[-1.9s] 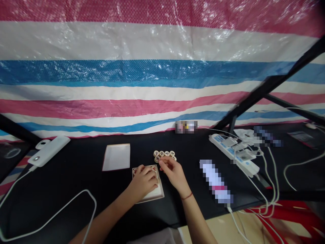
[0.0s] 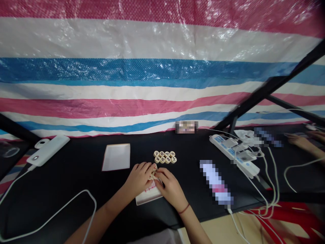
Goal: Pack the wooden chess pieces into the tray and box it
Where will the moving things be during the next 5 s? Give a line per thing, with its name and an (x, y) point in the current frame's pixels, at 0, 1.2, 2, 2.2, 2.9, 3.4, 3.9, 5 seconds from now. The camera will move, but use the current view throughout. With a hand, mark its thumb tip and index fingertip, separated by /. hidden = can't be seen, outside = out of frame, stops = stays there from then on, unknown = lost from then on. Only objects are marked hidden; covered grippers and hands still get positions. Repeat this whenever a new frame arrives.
white square chess tray: (148, 186) (149, 184) (149, 181) (148, 181) (148, 181) (148, 181) (148, 181) (149, 178)
round wooden chess piece: (156, 154) (156, 154) (153, 153) (152, 152) (137, 173) (152, 167) (141, 183) (139, 178)
round wooden chess piece: hidden hidden hidden hidden (133, 175) (138, 187) hidden hidden
left hand: (151, 178)/(156, 166) (148, 183)/(150, 164) (141, 197)/(144, 176) (142, 195)/(141, 172) (135, 177)/(135, 173) (140, 188)/(140, 187) (134, 182)/(137, 182) (139, 191)/(141, 182)
right hand: (157, 179)/(153, 177) (161, 165)/(163, 163) (153, 153)/(154, 152) (149, 153)/(150, 152) (140, 168)/(140, 168) (150, 164)/(150, 164) (145, 186)/(138, 181) (159, 152)/(160, 150)

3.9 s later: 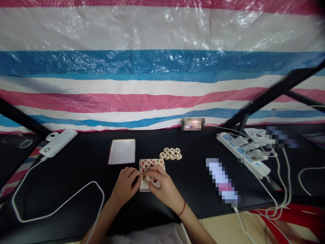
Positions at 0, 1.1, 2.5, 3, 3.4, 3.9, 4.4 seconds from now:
round wooden chess piece: (167, 150) (166, 146) (147, 164) (163, 162) (160, 165) (153, 175) (152, 172)
round wooden chess piece: hidden hidden (142, 164) (150, 177) (151, 174) hidden hidden
left hand: (139, 176)/(142, 176) (144, 185)/(146, 176) (142, 167)/(143, 160) (150, 180)/(152, 177) (151, 176)/(151, 178) (144, 178)/(152, 162) (147, 184)/(152, 166)
right hand: (150, 180)/(144, 175) (164, 148)/(165, 146) (146, 165)/(145, 158) (164, 161)/(162, 156) (161, 167)/(160, 161) (156, 178)/(149, 173) (156, 176)/(149, 171)

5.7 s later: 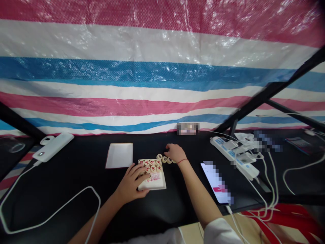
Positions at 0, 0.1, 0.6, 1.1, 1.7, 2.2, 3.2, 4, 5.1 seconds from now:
round wooden chess piece: (168, 150) (168, 151) (157, 156) (160, 166) (168, 167) (168, 165) (154, 175) hidden hidden
left hand: (146, 187)/(150, 175) (146, 187)/(150, 175) (146, 175)/(149, 165) (146, 170)/(146, 168) (149, 171)/(153, 169) (157, 182)/(157, 182) (151, 179)/(154, 164) (162, 184)/(164, 169) (158, 175)/(159, 174)
right hand: (166, 153)/(166, 149) (166, 153)/(166, 149) (154, 157)/(155, 151) (160, 163)/(161, 158) (169, 167)/(168, 164) (168, 166)/(168, 163) (155, 179)/(153, 178) (171, 152)/(172, 148) (175, 158)/(174, 157)

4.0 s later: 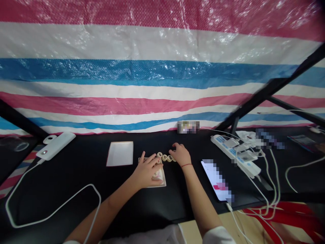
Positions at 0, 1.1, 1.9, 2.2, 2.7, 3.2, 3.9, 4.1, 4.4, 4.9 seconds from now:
round wooden chess piece: (174, 150) (172, 158) (170, 170) (164, 174) (160, 172) stops
round wooden chess piece: (159, 155) (159, 155) (159, 155) (159, 155) (159, 155) (158, 154) (162, 152) (162, 150) (149, 166) (152, 167)
left hand: (162, 182)/(164, 167) (158, 173)/(159, 172) (163, 178)/(161, 177) (156, 175)/(158, 166) (147, 192)/(150, 176) (147, 187)/(151, 172) (147, 185)/(150, 170) (149, 186)/(150, 168) (145, 177)/(146, 164) (136, 178)/(139, 172)
right hand: (171, 150)/(172, 147) (175, 156)/(173, 155) (170, 169)/(169, 169) (165, 178)/(162, 171) (162, 173)/(159, 170) (162, 155)/(155, 155) (162, 153)/(159, 152) (163, 150)/(161, 150) (149, 167)/(146, 164) (151, 168)/(151, 166)

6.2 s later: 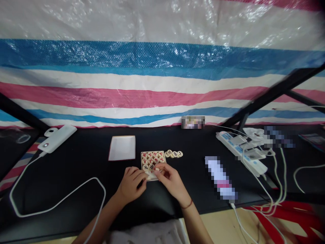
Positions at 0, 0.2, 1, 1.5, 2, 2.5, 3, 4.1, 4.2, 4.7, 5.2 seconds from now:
round wooden chess piece: (156, 169) (155, 170) (155, 179) (153, 178) (147, 175) (146, 175) hidden hidden hidden hidden hidden
round wooden chess piece: (169, 153) (169, 153) (169, 153) (169, 153) (169, 153) (169, 153) (169, 155) (165, 158) (163, 160) (157, 172) (160, 167)
left hand: (144, 179)/(148, 178) (145, 179)/(149, 177) (145, 179)/(149, 178) (144, 178)/(147, 179) (139, 175)/(144, 173) (141, 175)/(145, 173) (145, 178)/(150, 172) (148, 174)/(147, 173) (148, 174)/(148, 172) (155, 177)/(156, 168) (149, 170)/(149, 168)
right hand: (155, 171)/(154, 168) (154, 173)/(154, 169) (154, 182)/(148, 180) (152, 181)/(147, 176) (146, 178)/(143, 176) (148, 177)/(145, 175) (168, 159)/(164, 154) (165, 160)/(163, 155) (162, 164)/(161, 159) (155, 174)/(153, 167) (159, 170)/(157, 165)

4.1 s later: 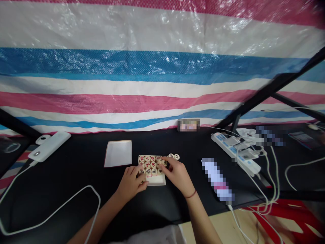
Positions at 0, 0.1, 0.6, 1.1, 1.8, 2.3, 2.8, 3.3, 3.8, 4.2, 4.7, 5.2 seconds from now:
round wooden chess piece: (162, 163) (160, 164) (154, 177) (157, 172) (164, 170) (156, 178) (150, 179) (150, 180) hidden hidden hidden hidden
round wooden chess piece: (172, 157) (172, 157) (172, 157) (172, 157) (172, 157) (172, 157) (172, 157) (172, 157) (169, 158) (168, 158) (159, 171) (158, 174)
left hand: (145, 179)/(144, 178) (145, 179)/(145, 178) (152, 183)/(153, 173) (146, 176)/(146, 174) (150, 182)/(150, 183) (149, 183)/(151, 179) (146, 182)/(149, 176) (149, 185)/(154, 175) (152, 183)/(152, 178) (154, 182)/(152, 178) (155, 178)/(155, 165) (155, 177)/(157, 172)
right hand: (162, 164)/(160, 159) (159, 169)/(158, 163) (152, 179)/(150, 172) (156, 175)/(154, 170) (163, 171)/(161, 167) (156, 183)/(151, 177) (150, 181)/(148, 179) (162, 168)/(159, 168) (171, 160)/(167, 153) (169, 161)/(165, 156) (159, 173)/(157, 167) (156, 177)/(155, 172)

